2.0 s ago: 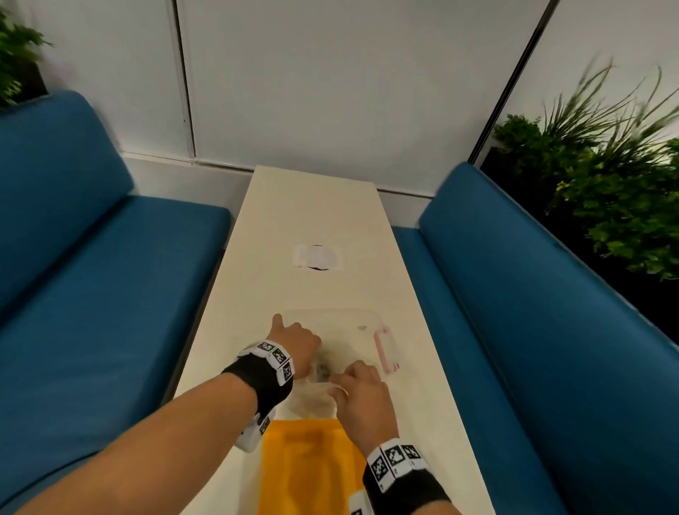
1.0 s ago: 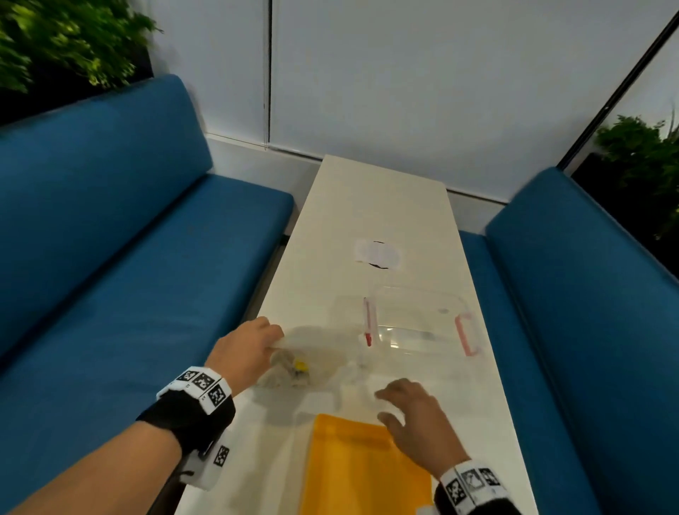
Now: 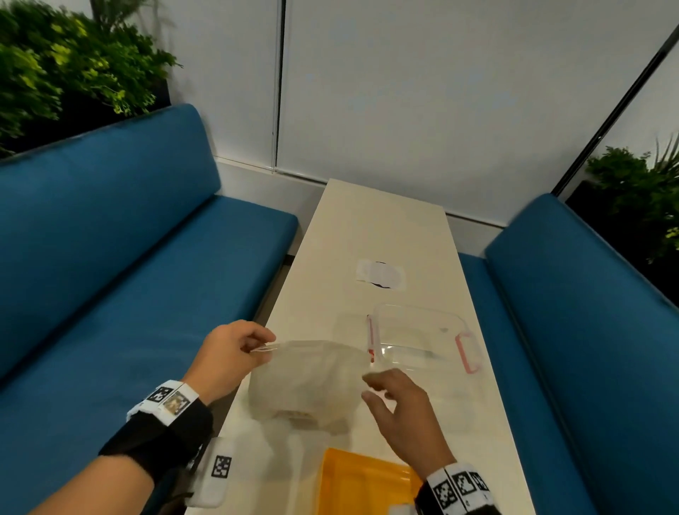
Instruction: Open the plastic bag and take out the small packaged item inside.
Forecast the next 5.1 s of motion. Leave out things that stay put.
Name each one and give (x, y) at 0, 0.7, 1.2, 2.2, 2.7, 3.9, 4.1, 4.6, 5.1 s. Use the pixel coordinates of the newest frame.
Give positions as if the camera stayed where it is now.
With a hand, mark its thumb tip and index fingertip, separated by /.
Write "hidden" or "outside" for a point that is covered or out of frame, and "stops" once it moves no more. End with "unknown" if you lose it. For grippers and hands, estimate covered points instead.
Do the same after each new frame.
translucent plastic bag: (308, 382) (264, 411) (307, 403) (291, 325) (288, 401) (269, 423) (266, 429) (263, 420) (276, 412)
left hand: (267, 356)/(271, 344) (248, 374)/(247, 376) (245, 376)/(247, 376) (263, 255)/(252, 266) (243, 423)/(249, 403) (257, 414)/(223, 379) (259, 444)/(240, 404) (218, 403)/(232, 385) (254, 434)/(267, 354)
right hand: (362, 394)/(358, 379) (272, 370)/(272, 372) (384, 396)/(387, 387) (367, 274)/(356, 276) (349, 427)/(354, 433) (303, 401)/(331, 397) (288, 450)/(310, 423) (332, 407)/(307, 412) (304, 438)/(296, 366)

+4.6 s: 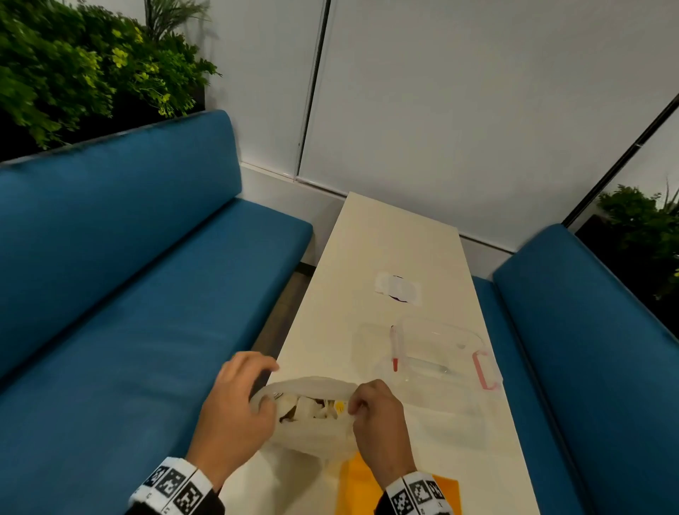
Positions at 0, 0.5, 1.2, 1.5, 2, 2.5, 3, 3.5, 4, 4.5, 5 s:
translucent plastic bag: (309, 414) (319, 410) (329, 395) (338, 394) (337, 391) (334, 390) (336, 390) (341, 391) (339, 419) (330, 438) (330, 438)
bunch of small white packets: hidden hidden hidden hidden hidden hidden hidden hidden (321, 374) (317, 387) (320, 402)
small white and yellow packet: hidden hidden hidden hidden hidden hidden hidden hidden (330, 404) (336, 416) (341, 422)
left hand: (268, 395)/(284, 379) (294, 428)/(309, 354) (333, 431)/(340, 407) (337, 425)/(353, 397) (344, 433)/(349, 405) (334, 423)/(338, 411) (331, 419)/(345, 410) (341, 410)/(351, 406) (329, 364)/(337, 354) (324, 375)/(337, 371) (319, 366)/(338, 380)
right hand: (367, 409)/(347, 411) (343, 435)/(338, 367) (361, 431)/(360, 363) (364, 423)/(364, 358) (356, 416)/(364, 358) (353, 417)/(361, 358) (361, 413)/(364, 356) (374, 408)/(374, 354) (368, 404)/(370, 361) (335, 409)/(341, 391) (341, 415)/(342, 414)

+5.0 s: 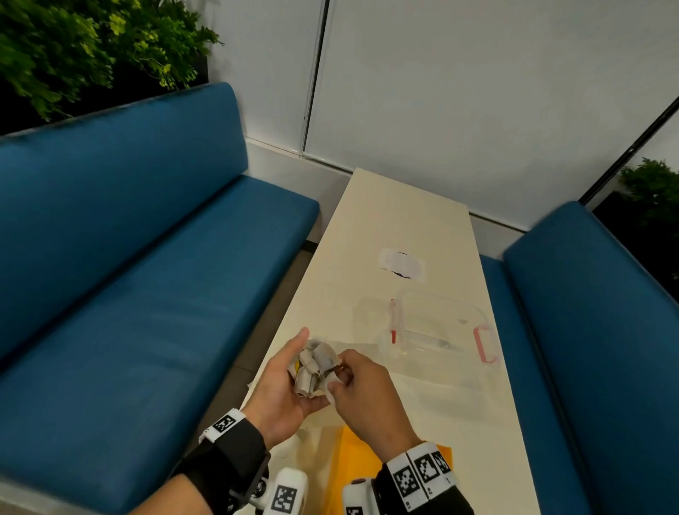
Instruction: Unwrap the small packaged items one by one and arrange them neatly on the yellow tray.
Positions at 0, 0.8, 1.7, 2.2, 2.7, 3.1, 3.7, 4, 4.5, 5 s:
bunch of small white packets: (313, 367) (285, 413) outside outside outside outside (288, 497) (296, 495) (288, 490) (288, 498)
small white and yellow packet: (333, 387) (374, 408) (373, 448) (325, 463) (316, 451) stops
small white and yellow packet: hidden hidden hidden hidden hidden hidden hidden hidden (329, 448) (332, 480)
left hand: (311, 332)/(332, 348) (307, 409)/(314, 401) outside/(339, 509) outside outside outside (309, 484)/(317, 476) (315, 463)/(327, 472) (303, 463)/(313, 470) (305, 470)/(313, 480)
right hand: (333, 379)/(333, 378) (394, 405)/(384, 405) (389, 444)/(377, 445) (333, 448)/(328, 448) (318, 440)/(319, 439) (318, 435)/(321, 435) (347, 468)/(327, 451) (324, 483)/(314, 469) (347, 438)/(345, 437) (344, 469)/(341, 473)

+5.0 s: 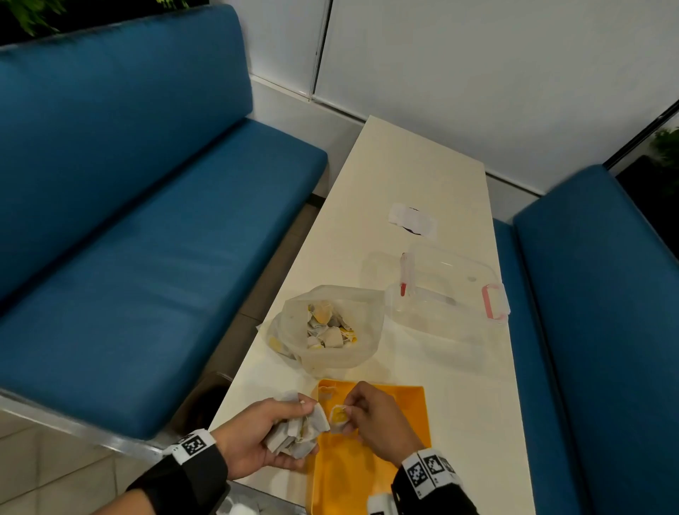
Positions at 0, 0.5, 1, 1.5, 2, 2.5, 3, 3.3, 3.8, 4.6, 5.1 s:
bunch of small white packets: (298, 429) (301, 431) (303, 431) (299, 418) (303, 411) (303, 409) (291, 405) (286, 403) (293, 416) (291, 417) (299, 416)
small white and yellow packet: (338, 416) (328, 400) (327, 399) (328, 394) (328, 394) (328, 394) (328, 394) (328, 394) (328, 394) hidden hidden
small white and yellow packet: hidden hidden hidden hidden hidden hidden (348, 388) (341, 421) (329, 412) (326, 410) hidden
left hand: (315, 406)/(321, 415) (319, 412)/(323, 419) (319, 413)/(327, 418) (308, 387)/(326, 399) (310, 376)/(330, 392) (316, 379)/(332, 397) (304, 380)/(319, 383) (298, 380)/(314, 382) (306, 395)/(323, 397) (304, 388)/(321, 394) (315, 386)/(327, 397)
right hand: (349, 407)/(348, 410) (339, 404)/(333, 399) (330, 391)/(334, 399) (345, 391)/(344, 385) (328, 424)/(318, 404) (327, 403)/(322, 392) (359, 386)/(356, 384) (347, 412)/(347, 414) (328, 412)/(328, 413) (331, 406)/(334, 405) (319, 421)/(319, 398)

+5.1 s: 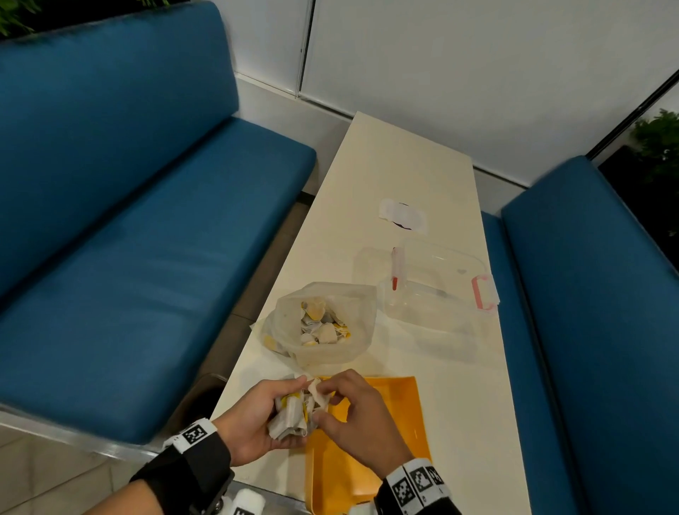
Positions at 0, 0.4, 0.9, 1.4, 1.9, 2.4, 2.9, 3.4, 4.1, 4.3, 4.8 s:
bunch of small white packets: (295, 412) (293, 414) (297, 409) (295, 408) (287, 415) (289, 414) (285, 408) (289, 406) (290, 405) (292, 405) (294, 390)
small white and yellow packet: (317, 395) (323, 391) (328, 394) (327, 390) (329, 432) (322, 419) stops
small white and yellow packet: hidden hidden hidden hidden hidden hidden hidden hidden (310, 386) (312, 390) (325, 378)
left hand: (310, 382)/(323, 393) (310, 387)/(326, 390) (323, 405)/(336, 385) (322, 398)/(324, 397) (310, 395)/(319, 394) (312, 392)/(321, 392) (300, 379)/(315, 382) (300, 366)/(316, 368) (303, 366)/(310, 378) (317, 372)/(318, 379) (329, 384)/(328, 387)
right hand: (315, 416)/(314, 394) (333, 386)/(329, 384) (336, 384)/(328, 384) (334, 390)/(334, 393) (333, 428)/(335, 427) (327, 415)/(321, 418) (313, 396)/(326, 399) (299, 410)/(300, 394) (317, 386)/(314, 381) (317, 392)/(311, 389) (330, 378)/(333, 379)

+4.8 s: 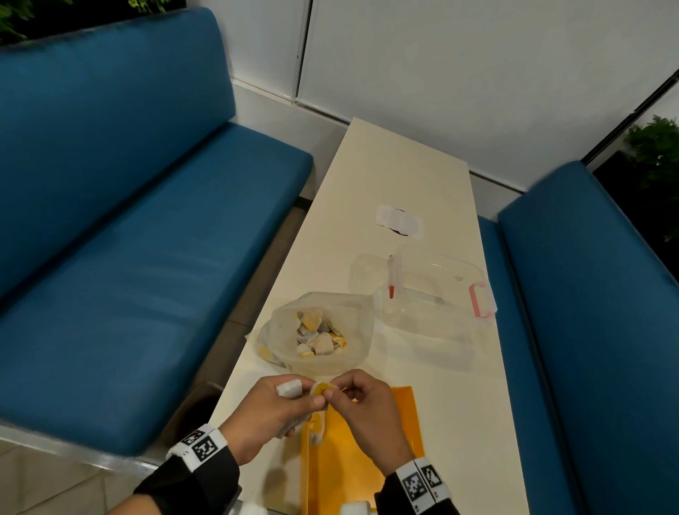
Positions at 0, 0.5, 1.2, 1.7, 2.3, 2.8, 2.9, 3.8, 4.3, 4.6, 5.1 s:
bunch of small white packets: (290, 404) (277, 407) (285, 415) (283, 416) (270, 422) (282, 428) (284, 430) (273, 425) (300, 408) (300, 411) (287, 414)
small white and yellow packet: (320, 392) (331, 399) (318, 452) (314, 446) stops
small white and yellow packet: hidden hidden hidden hidden hidden (283, 407) (284, 408) (317, 400) (320, 409) (324, 412) (340, 435)
left hand: (325, 397)/(324, 400) (306, 399)/(310, 395) (315, 432)/(298, 434) (311, 433)/(300, 434) (285, 382)/(298, 395) (285, 369)/(319, 389) (287, 368)/(320, 395) (304, 390)/(301, 399) (320, 420)/(315, 421) (327, 422)/(326, 417) (309, 426)/(313, 411)
right hand: (326, 391)/(329, 392) (338, 401)/(341, 399) (320, 447)/(325, 445) (316, 432)/(319, 433) (324, 409)/(323, 406) (304, 400)/(297, 391) (294, 405)/(294, 388) (325, 402)/(329, 401) (319, 418)/(311, 405) (324, 412)/(332, 410) (344, 432)/(344, 432)

